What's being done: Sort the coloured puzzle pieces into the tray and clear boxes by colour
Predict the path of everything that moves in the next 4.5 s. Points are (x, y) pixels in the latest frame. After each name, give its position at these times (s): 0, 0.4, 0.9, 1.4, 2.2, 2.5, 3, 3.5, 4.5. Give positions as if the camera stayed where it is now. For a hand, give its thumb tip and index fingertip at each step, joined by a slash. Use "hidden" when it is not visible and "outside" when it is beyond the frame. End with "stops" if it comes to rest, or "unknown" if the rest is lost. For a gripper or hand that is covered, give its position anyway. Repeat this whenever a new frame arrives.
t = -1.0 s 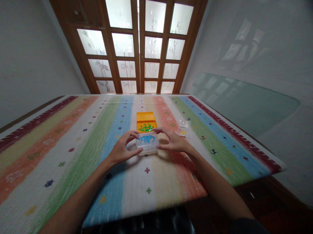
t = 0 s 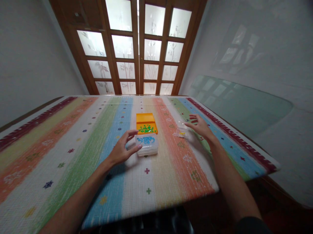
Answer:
clear box with yellow pieces: (182, 130) (182, 131) (164, 128) (146, 132) (145, 139) stops
left hand: (141, 145)/(139, 133) (138, 141)/(137, 132) (146, 151)/(139, 128) (145, 149)/(138, 128) (142, 144)/(137, 135) (142, 145)/(137, 136) (143, 144)/(139, 133) (144, 145)/(142, 135) (126, 130)/(130, 128)
right hand: (183, 123)/(187, 117) (183, 125)/(186, 129) (167, 123)/(167, 125) (152, 131)/(150, 129) (149, 149)/(146, 136) (149, 147)/(146, 137) (151, 144)/(146, 137) (152, 144)/(147, 136) (153, 123)/(153, 125)

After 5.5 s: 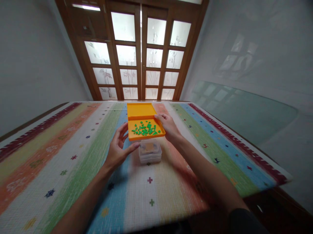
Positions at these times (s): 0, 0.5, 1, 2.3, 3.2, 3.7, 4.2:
yellow hinged case with green pieces: (145, 127) (155, 139) (155, 138) (147, 131) (160, 128) (163, 138) hidden
left hand: (139, 143)/(129, 124) (144, 156)/(136, 134) (144, 156)/(136, 136) (135, 141)/(131, 126) (146, 166)/(136, 132) (147, 165)/(142, 137) (147, 165)/(143, 139)
right hand: (154, 115)/(155, 118) (168, 121)/(161, 125) (168, 120)/(158, 123) (158, 129)/(158, 116) (167, 128)/(169, 121) (169, 138)/(167, 136) unknown

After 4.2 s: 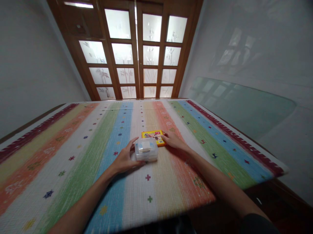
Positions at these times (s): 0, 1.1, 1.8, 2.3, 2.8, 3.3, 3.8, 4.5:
yellow hinged case with green pieces: hidden (154, 143) (154, 143) (155, 143) (154, 143) (161, 133) (172, 124) (175, 126)
clear box with blue pieces: (146, 153) (154, 134) (155, 134) (154, 135) (154, 135) (162, 126) (175, 118) (177, 120)
clear box with yellow pieces: (146, 146) (152, 127) (152, 127) (153, 127) (153, 128) (162, 120) (176, 113) (178, 115)
clear plastic box: (147, 159) (154, 140) (155, 139) (154, 140) (154, 140) (161, 131) (174, 122) (176, 124)
left hand: (144, 163)/(140, 137) (151, 143)/(147, 126) (152, 143)/(149, 128) (144, 140)/(141, 128) (133, 151)/(125, 160) stops

